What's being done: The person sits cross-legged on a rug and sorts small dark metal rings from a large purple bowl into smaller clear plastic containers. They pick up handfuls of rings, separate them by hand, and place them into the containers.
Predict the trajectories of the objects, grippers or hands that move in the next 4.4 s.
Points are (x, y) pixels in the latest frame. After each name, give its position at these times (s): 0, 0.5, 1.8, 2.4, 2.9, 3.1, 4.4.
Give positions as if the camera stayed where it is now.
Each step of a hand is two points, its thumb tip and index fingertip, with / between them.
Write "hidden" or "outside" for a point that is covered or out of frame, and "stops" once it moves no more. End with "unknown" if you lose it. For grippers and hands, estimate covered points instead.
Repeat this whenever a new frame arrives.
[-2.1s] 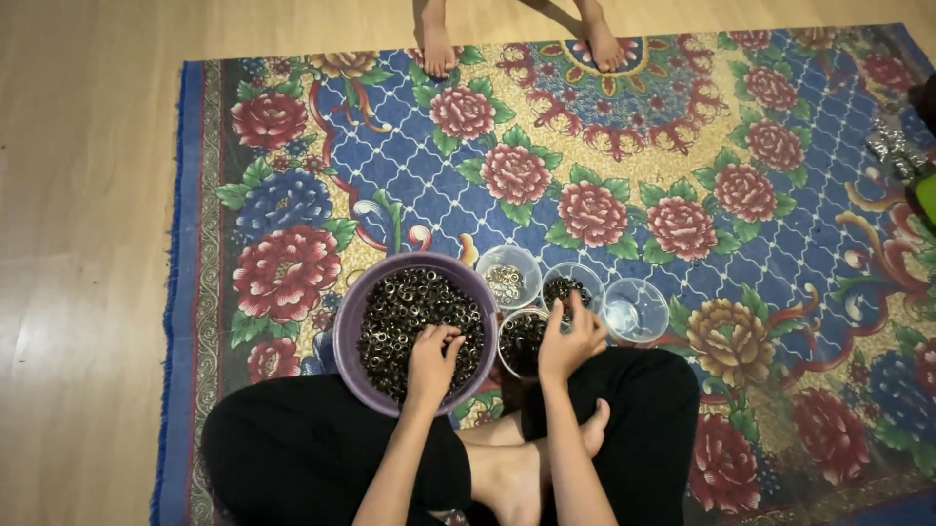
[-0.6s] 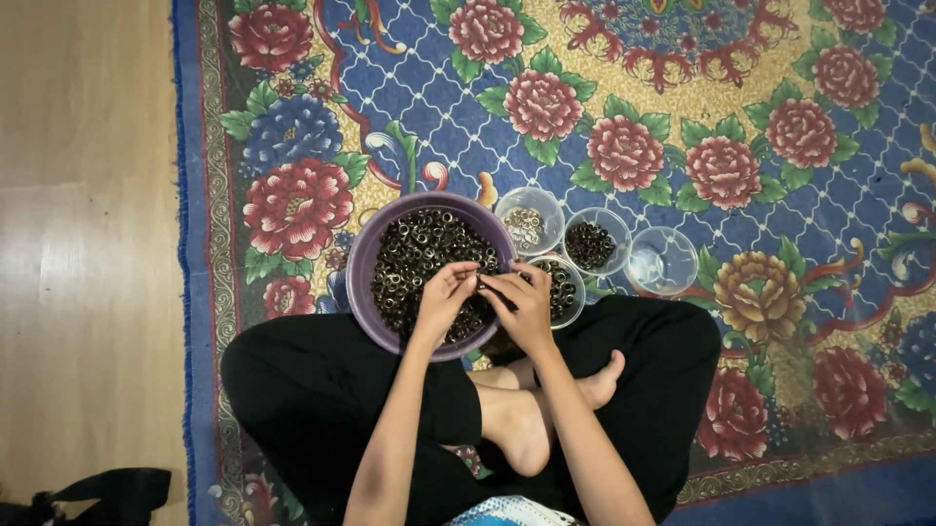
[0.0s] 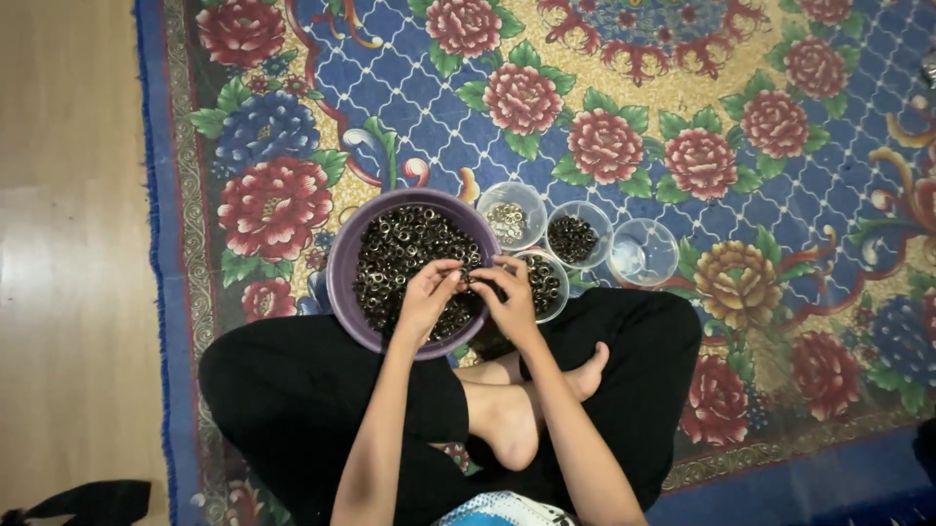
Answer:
left hand: (457, 274)/(460, 263) (458, 275)/(459, 261) (457, 278)/(459, 263) (456, 274)/(458, 261) (459, 276)/(459, 262) (472, 285)/(466, 266) (461, 279)/(472, 278)
right hand: (474, 282)/(474, 275) (487, 269)/(490, 259) (585, 248)/(586, 237) (546, 269)/(543, 267) (533, 271)/(539, 280) (491, 284)/(499, 276) (477, 292)/(477, 278)

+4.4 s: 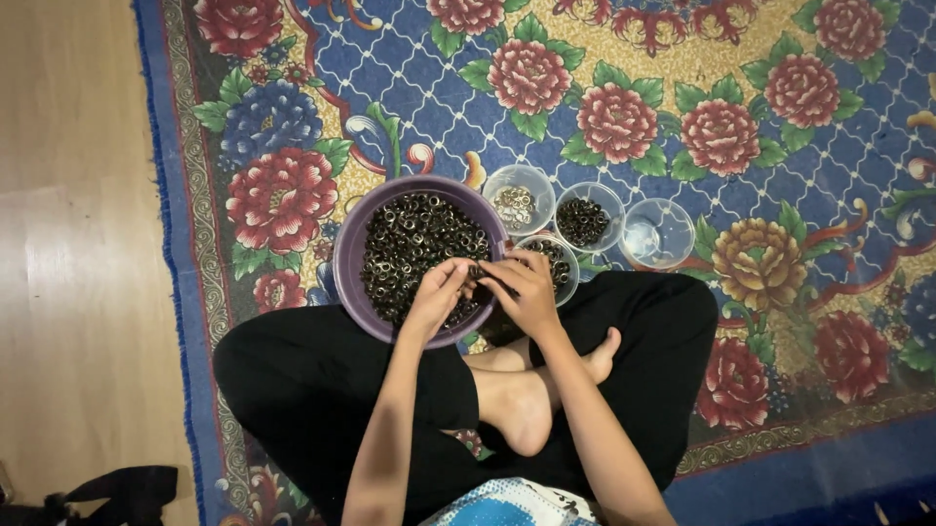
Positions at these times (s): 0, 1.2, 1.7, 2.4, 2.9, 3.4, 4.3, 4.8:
left hand: (466, 266)/(477, 265) (468, 265)/(474, 252) (467, 273)/(478, 252) (469, 301)/(460, 238) (470, 303)/(464, 295) (462, 283)/(465, 278) stops
right hand: (482, 279)/(481, 265) (527, 254)/(522, 254) (491, 273)/(490, 266) (478, 290)/(474, 284) (543, 257)/(531, 257) (473, 284)/(471, 261) (471, 285)/(469, 275) (471, 286)/(467, 277)

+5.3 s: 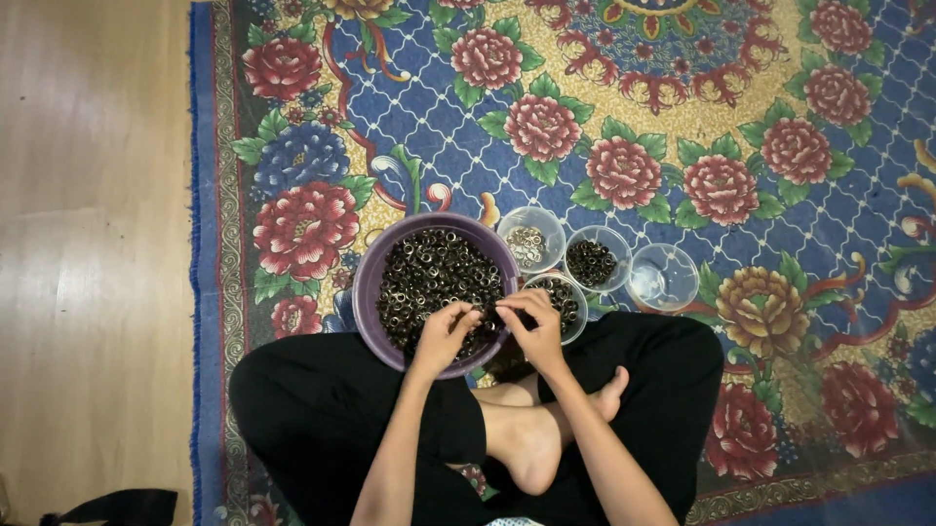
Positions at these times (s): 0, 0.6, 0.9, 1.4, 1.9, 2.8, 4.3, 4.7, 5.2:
left hand: (477, 312)/(481, 316) (489, 323)/(484, 324) (486, 318)/(484, 322) (481, 314)/(482, 315) (480, 323)/(475, 313) (474, 302)/(481, 296) (483, 309)/(487, 304) (484, 323)/(478, 302) (473, 310)/(478, 299)
right hand: (500, 308)/(497, 303) (496, 315)/(484, 309) (511, 298)/(510, 294) (486, 323)/(490, 299) (536, 296)/(544, 324) (490, 308)/(489, 296) (490, 311)/(486, 303) (537, 289)/(540, 289) (541, 283)/(552, 301)

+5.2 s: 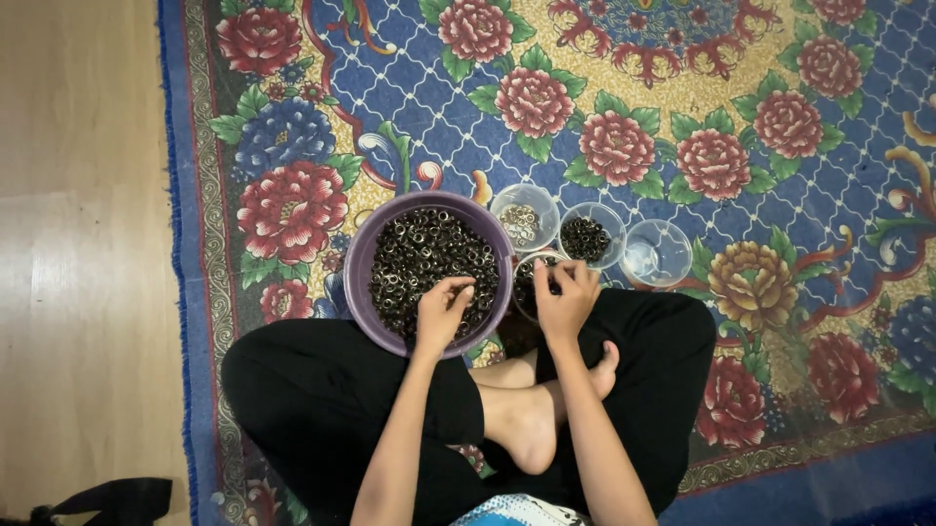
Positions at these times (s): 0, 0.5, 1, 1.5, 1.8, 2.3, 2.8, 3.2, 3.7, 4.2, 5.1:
small bunch of dark metal rings: (462, 291) (479, 286) (481, 281) (484, 286) (488, 284) (474, 287) (478, 293) hidden hidden hidden hidden
left hand: (468, 292)/(473, 281) (476, 291)/(479, 276) (472, 291)/(476, 269) (467, 289)/(480, 273) (475, 295)/(484, 278) (469, 297)/(481, 271) (472, 297)/(481, 270) (464, 283)/(467, 260) (459, 289)/(463, 286) (469, 292)/(469, 273) (482, 294)/(472, 297)
right hand: (537, 263)/(547, 282) (483, 300)/(480, 282) (492, 288)/(490, 281) (496, 289)/(498, 278) (495, 285)/(498, 272) (575, 250)/(586, 244) (483, 296)/(476, 296) (503, 285)/(502, 286) (537, 272)/(541, 262) (479, 303)/(479, 294) (486, 298)/(485, 287)

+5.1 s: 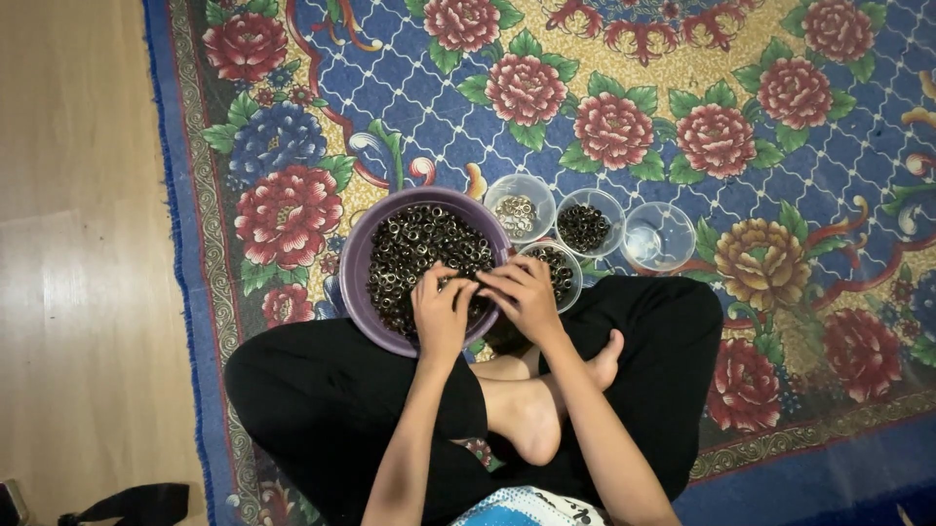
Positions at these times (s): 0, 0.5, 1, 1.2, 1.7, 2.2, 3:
right hand: (482, 289)/(480, 278) (498, 271)/(500, 272) (515, 266)/(524, 263) (481, 294)/(482, 277) (491, 280)/(495, 270) (484, 286)/(483, 270) (515, 285)/(536, 240)

